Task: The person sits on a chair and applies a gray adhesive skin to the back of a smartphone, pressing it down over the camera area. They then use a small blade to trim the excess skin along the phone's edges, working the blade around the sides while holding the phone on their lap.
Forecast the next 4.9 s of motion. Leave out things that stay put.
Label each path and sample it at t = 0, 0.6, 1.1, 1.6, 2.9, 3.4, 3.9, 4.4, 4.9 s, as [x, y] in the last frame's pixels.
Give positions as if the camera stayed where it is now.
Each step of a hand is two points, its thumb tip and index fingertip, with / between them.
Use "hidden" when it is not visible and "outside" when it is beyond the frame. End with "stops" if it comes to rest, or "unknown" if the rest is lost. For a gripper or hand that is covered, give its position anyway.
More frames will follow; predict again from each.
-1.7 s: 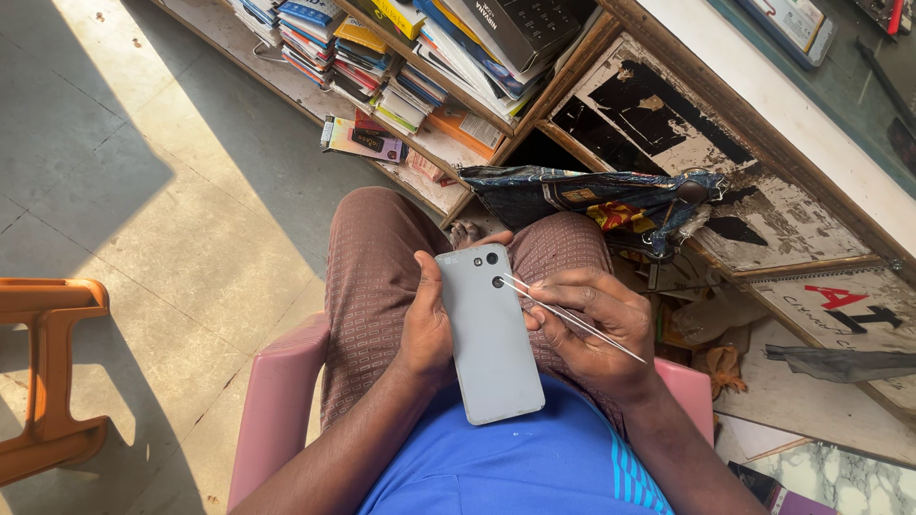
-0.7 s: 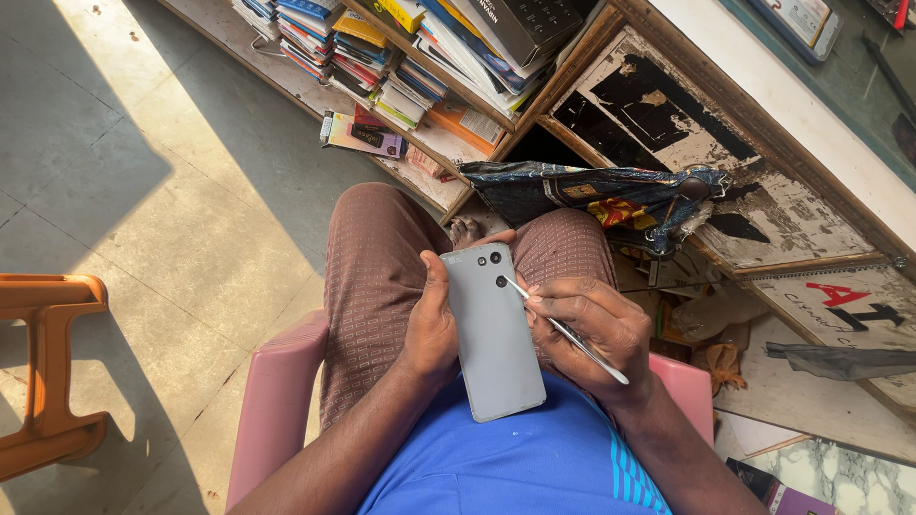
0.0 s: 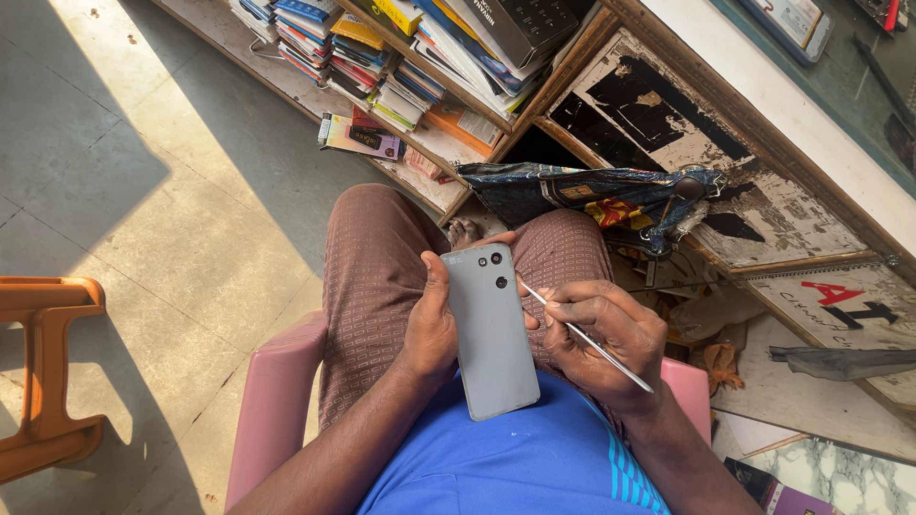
gray smartphone back panel: [490, 332] [489, 325] [499, 330] [497, 330] [479, 326] [492, 334] [493, 333] [492, 331] [461, 316]
metal tweezers: [585, 336] [612, 326] [547, 325] [546, 329] [634, 291] [535, 313] [525, 312] [544, 311] [612, 301]
left hand: [425, 255]/[509, 238] [426, 255]/[505, 233] [454, 269]/[519, 244] [450, 263]/[518, 242] [397, 243]/[502, 223] [443, 264]/[495, 211] [442, 266]/[508, 227] [422, 259]/[507, 222] [380, 245]/[477, 226]
right hand: [547, 318]/[556, 309] [570, 304]/[564, 299] [521, 291]/[528, 281] [528, 308]/[539, 307] [637, 276]/[583, 268] [504, 305]/[514, 287] [498, 303]/[505, 289] [519, 304]/[528, 283] [591, 286]/[596, 275]

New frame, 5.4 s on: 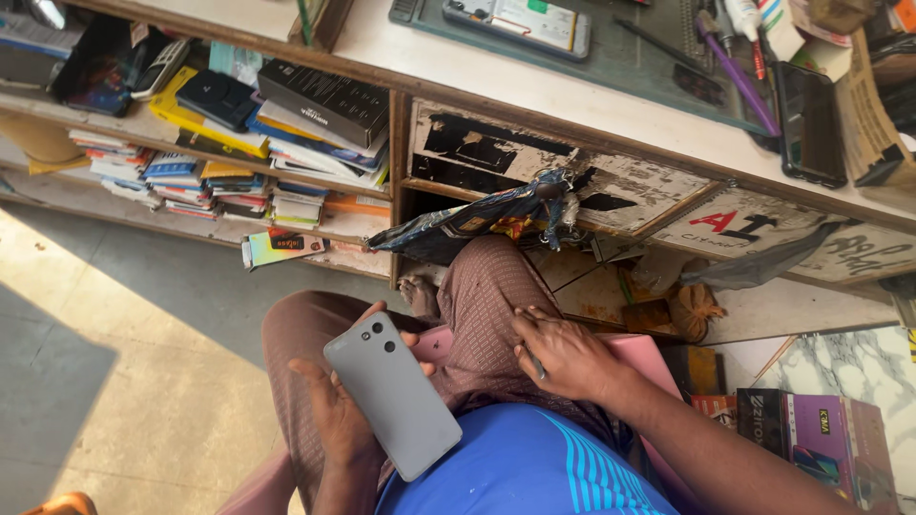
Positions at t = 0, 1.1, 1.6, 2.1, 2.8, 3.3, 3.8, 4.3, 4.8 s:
gray smartphone back panel: [392, 395] [390, 394] [378, 395] [390, 346] [430, 289] [448, 305] [413, 333] [407, 339] [407, 339]
metal tweezers: [531, 351] [665, 70] stops
thin white tape roll: hidden hidden hidden hidden [488, 246] [502, 245] [475, 264] [457, 348] [447, 364]
left hand: [290, 365]/[377, 308] [306, 355]/[376, 321] [347, 362]/[360, 338] [346, 329]/[358, 324] [397, 313]/[405, 299] [383, 363]/[375, 322] [369, 380]/[332, 338] [417, 379]/[426, 349] [448, 389]/[457, 367]
right hand: [522, 349]/[519, 320] [711, 6]/[705, 16] unknown

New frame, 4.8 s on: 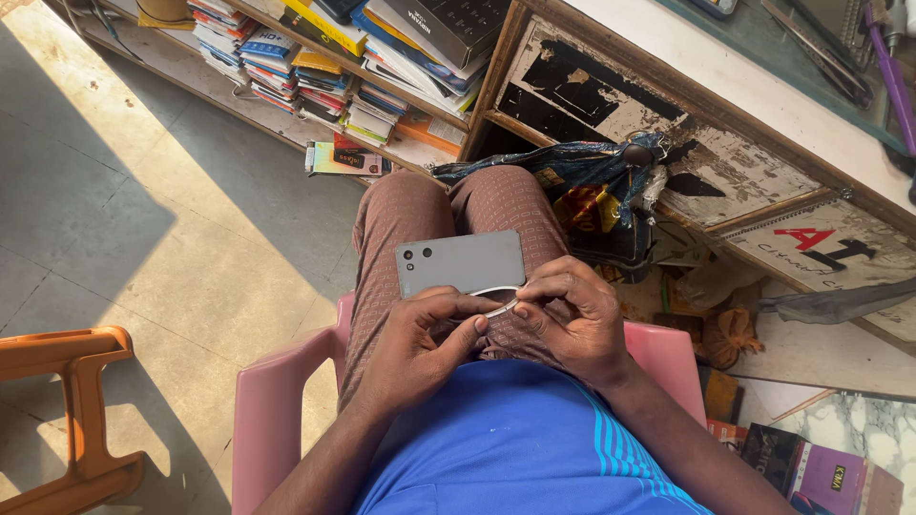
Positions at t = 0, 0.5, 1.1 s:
thin white tape roll: [490, 302] [483, 306] [476, 321]
left hand: [485, 325]/[498, 308] [494, 334]/[505, 314] [498, 334]/[494, 332]
right hand: [516, 307]/[523, 293] [512, 324]/[511, 302] [502, 338]/[502, 320]

